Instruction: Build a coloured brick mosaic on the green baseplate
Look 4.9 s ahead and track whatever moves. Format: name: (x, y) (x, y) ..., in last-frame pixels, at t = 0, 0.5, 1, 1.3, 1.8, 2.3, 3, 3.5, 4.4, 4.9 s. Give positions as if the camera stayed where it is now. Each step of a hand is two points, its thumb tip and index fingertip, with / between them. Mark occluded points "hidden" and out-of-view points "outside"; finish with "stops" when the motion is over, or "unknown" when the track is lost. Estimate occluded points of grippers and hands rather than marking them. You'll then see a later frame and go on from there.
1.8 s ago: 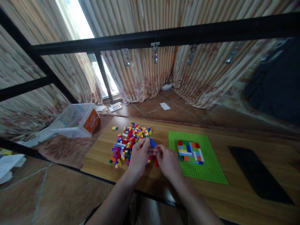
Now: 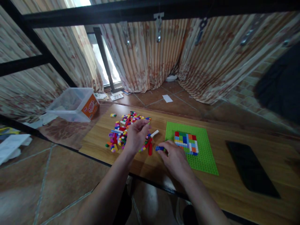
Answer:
long blue brick: (159, 149) (153, 148) hidden hidden hidden hidden hidden (153, 146) stops
left hand: (151, 125)/(150, 123) (133, 120)/(132, 119) (126, 120)/(127, 118) (130, 123)/(132, 122) (132, 129)/(136, 128) (127, 126)/(131, 125) (137, 133)/(138, 138) (141, 134)/(142, 133) (137, 138)/(141, 137) (140, 139)/(143, 138)
right hand: (160, 150)/(156, 149) (154, 143)/(151, 144) (144, 140)/(144, 135) (145, 137)/(144, 137) (146, 138)/(145, 133) (133, 143)/(136, 139) (138, 138)/(138, 135) (141, 135)/(141, 132) (141, 141)/(139, 137) (141, 137)/(140, 134)

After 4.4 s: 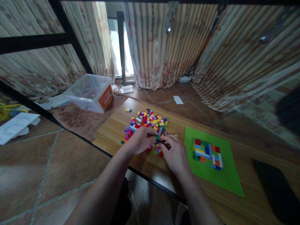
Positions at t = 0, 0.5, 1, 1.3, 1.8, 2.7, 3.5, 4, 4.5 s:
small green brick: (158, 138) (162, 137) (166, 136) (168, 138) (179, 141) hidden (177, 139) (214, 152) (198, 155)
left hand: (157, 139)/(161, 139) (162, 142)/(165, 140) (165, 138)/(168, 137) (170, 141)/(173, 141) (176, 142)/(181, 143) (165, 126)/(162, 125) (176, 141)/(181, 142) (188, 152)/(192, 152) (194, 161)/(199, 155)
right hand: (160, 143)/(157, 138) (163, 140)/(161, 136) (166, 138)/(164, 135) (169, 138)/(167, 134) (181, 142)/(177, 142) (174, 145)/(170, 146) (180, 142)/(176, 139) (218, 153)/(214, 152) (202, 156)/(199, 154)

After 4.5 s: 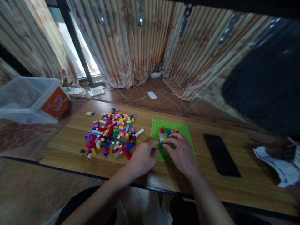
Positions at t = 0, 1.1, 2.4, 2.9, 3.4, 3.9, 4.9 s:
left hand: (158, 151)/(162, 144) (160, 157)/(160, 151) (112, 121)/(113, 125) (115, 122)/(116, 126) (111, 121)/(113, 126) (108, 121)/(112, 125) (126, 135)/(129, 141)
right hand: (165, 144)/(162, 143) (165, 142)/(165, 144) (133, 144)/(129, 142) (133, 143)/(129, 142) (129, 145)/(124, 144) (124, 150)/(119, 143) (131, 140)/(131, 136)

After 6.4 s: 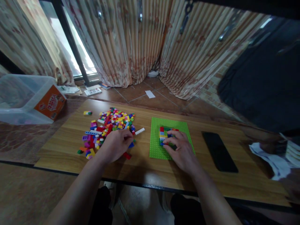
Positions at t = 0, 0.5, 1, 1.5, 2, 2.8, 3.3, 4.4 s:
left hand: (132, 139)/(132, 143) (160, 155)/(162, 145) (161, 155)/(161, 145) (162, 156)/(161, 144) (162, 155)/(160, 147) (162, 156)/(160, 150) (163, 158)/(161, 152) (115, 128)/(119, 125)
right hand: (165, 145)/(163, 145) (166, 143)/(164, 144) (166, 140)/(164, 142) (165, 139)/(164, 143) (166, 138)/(165, 141) (162, 141)/(164, 141) (161, 143)/(165, 141) unknown

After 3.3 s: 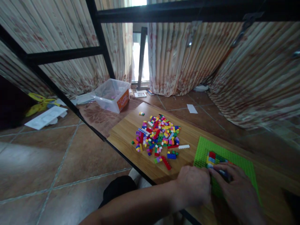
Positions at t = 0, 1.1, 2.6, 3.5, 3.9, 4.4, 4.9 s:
orange brick: hidden hidden outside (182, 191) (173, 162) (174, 161) (175, 160)
small green brick: hidden hidden outside (152, 207) (151, 160) hidden hidden
left hand: (211, 189)/(206, 179) (171, 134)/(173, 132) outside (158, 217)/(156, 201) (153, 160)/(151, 159) (154, 157)/(155, 150) (156, 166)/(156, 164)

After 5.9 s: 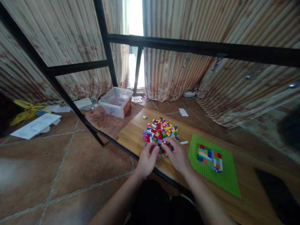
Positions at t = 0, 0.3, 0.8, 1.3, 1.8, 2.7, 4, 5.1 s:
purple and red brick cluster: (160, 142) (161, 151) (164, 153) (167, 152) (167, 152) (168, 152) (197, 151) (183, 144)
small white brick: (165, 142) (165, 153) (168, 156) (218, 175) (217, 166) (218, 166) hidden hidden
left hand: (160, 148)/(160, 148) (165, 151)/(164, 151) (167, 154)/(166, 154) (172, 155)/(165, 154) (173, 156)/(165, 153) (173, 155)/(166, 154) (202, 153)/(197, 153) (185, 139)/(181, 148)
right hand: (163, 144)/(161, 142) (164, 154)/(162, 152) (170, 156)/(168, 155) (220, 176)/(214, 174) (219, 167)/(213, 165) (224, 164)/(224, 162) (236, 162)/(230, 157) (184, 145)/(181, 143)

